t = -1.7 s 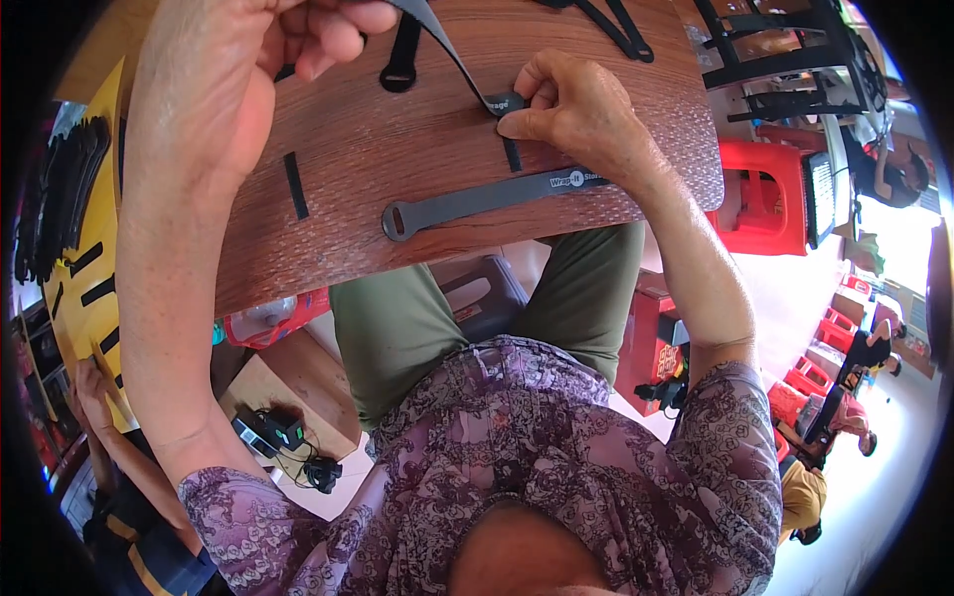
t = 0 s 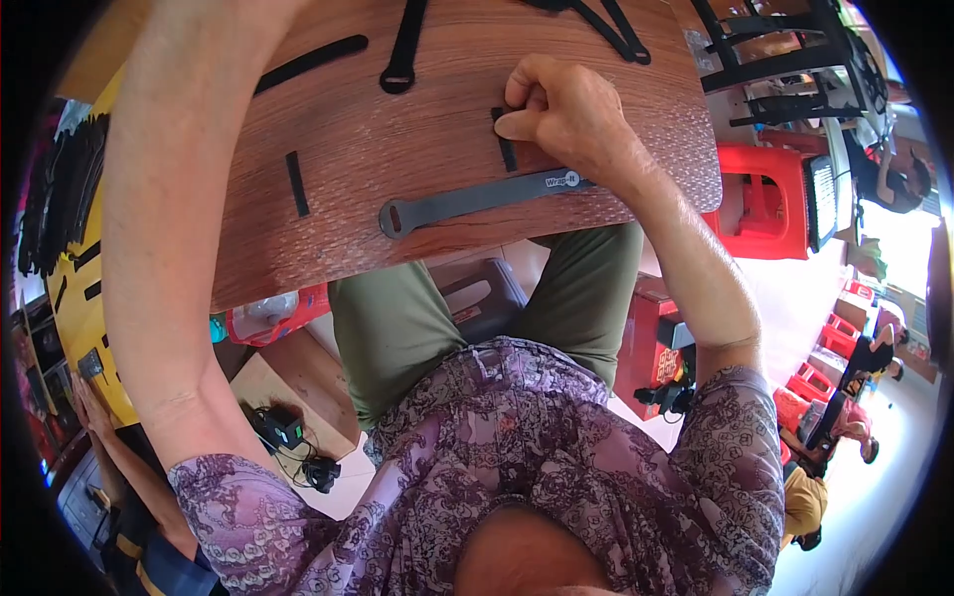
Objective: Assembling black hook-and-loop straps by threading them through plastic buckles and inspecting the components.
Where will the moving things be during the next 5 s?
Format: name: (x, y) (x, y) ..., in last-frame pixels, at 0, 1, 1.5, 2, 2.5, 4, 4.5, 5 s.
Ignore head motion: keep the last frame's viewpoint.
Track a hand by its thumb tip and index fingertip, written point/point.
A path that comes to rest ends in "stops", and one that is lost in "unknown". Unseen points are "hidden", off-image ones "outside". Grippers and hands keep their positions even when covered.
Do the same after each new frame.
gray hook-and-loop strap with white logo: hidden (435, 33) (469, 18) (363, 111) (375, 130) (384, 128) (387, 127) (406, 119)
right hand: (503, 124)/(522, 107) (520, 70)/(507, 63) outside/(449, 33) (497, 77)/(484, 69) (494, 102)/(491, 98) (515, 92)/(521, 98) stops

